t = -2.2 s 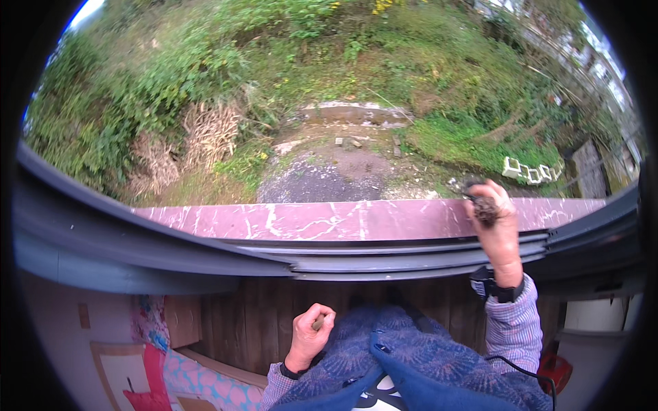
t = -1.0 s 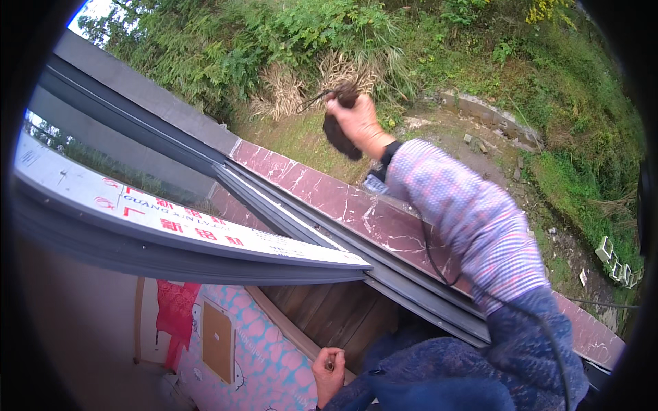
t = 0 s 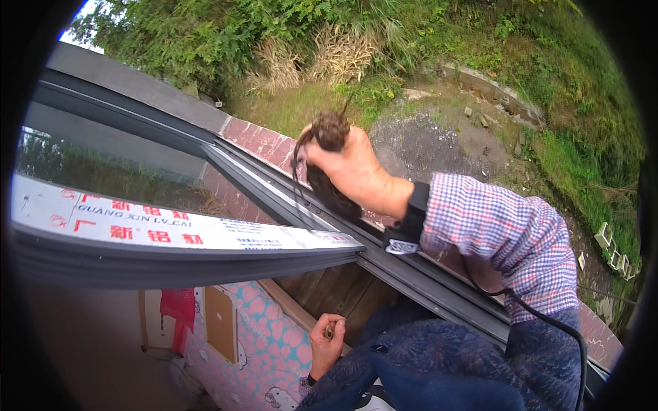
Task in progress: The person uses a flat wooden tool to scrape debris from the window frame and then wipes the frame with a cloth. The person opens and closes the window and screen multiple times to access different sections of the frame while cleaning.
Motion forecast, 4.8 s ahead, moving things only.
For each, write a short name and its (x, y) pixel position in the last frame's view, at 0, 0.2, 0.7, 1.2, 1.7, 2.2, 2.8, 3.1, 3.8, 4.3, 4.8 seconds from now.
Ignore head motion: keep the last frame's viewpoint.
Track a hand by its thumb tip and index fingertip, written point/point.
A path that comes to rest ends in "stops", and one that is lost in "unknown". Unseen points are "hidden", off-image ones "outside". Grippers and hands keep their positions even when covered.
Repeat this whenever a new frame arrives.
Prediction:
dark brown cloth: (330, 170) (365, 178) (363, 188) (345, 193) (348, 156) (492, 310) outside (527, 404) (539, 393) (544, 390) (545, 391)
flat wooden tool: (329, 331) (325, 336) (324, 337) (321, 342) (316, 328) (295, 277) (309, 284) (314, 306) (352, 382) outside outside
dark-framed sliding glass window: (129, 190) (129, 190) (129, 190) (129, 190) (129, 190) (150, 163) (210, 163) (190, 159) (70, 136) (474, 148) (639, 215)
left hand: (342, 321)/(342, 324) (338, 325)/(337, 327) (336, 324)/(337, 326) (333, 331)/(333, 333) (326, 316)/(329, 315) (321, 266)/(297, 226) (326, 270)/(319, 233) (335, 292)/(330, 251) (405, 384)/(411, 354) outside/(541, 398) outside/(561, 399)
right hand: (298, 147)/(299, 145) (334, 165)/(327, 162) (335, 169)/(330, 165) (317, 164)/(312, 161) (321, 105)/(317, 99) (485, 287)/(494, 270) (539, 410)/(545, 408) (540, 394)/(545, 392) (538, 382)/(543, 380) (545, 380)/(551, 376) (539, 382)/(551, 379)

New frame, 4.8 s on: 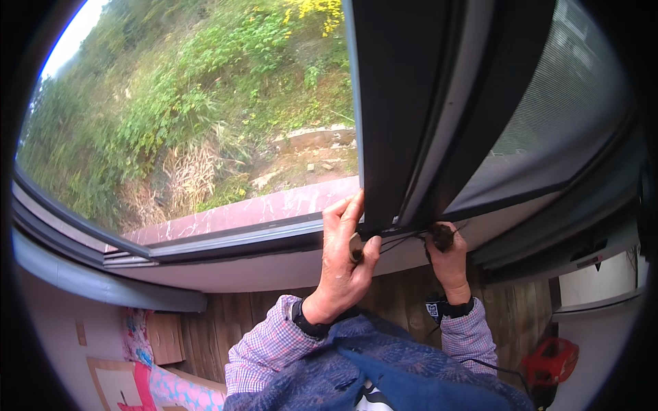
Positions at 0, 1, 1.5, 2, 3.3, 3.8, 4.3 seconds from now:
dark brown cloth: (441, 238) (383, 266) (357, 277) (325, 299) (380, 287) (395, 299) (356, 307)
flat wooden tool: (356, 249) (432, 246) (203, 317) (233, 336) (339, 331) (348, 324) (343, 329)
dark-framed sliding glass window: (216, 118) (273, 136) (248, 155) stops
left hand: (372, 240)/(358, 191) (432, 253)/(435, 217) (210, 302)/(209, 292) (242, 333)/(243, 330) (348, 327)/(348, 325) (355, 324)/(356, 321) (350, 323)/(353, 325)
right hand: (426, 240)/(431, 228) (421, 251)/(425, 239) (345, 281)/(345, 273) (313, 305)/(311, 295) (377, 295)/(372, 290) (393, 302)/(387, 300) (369, 301)/(362, 295)

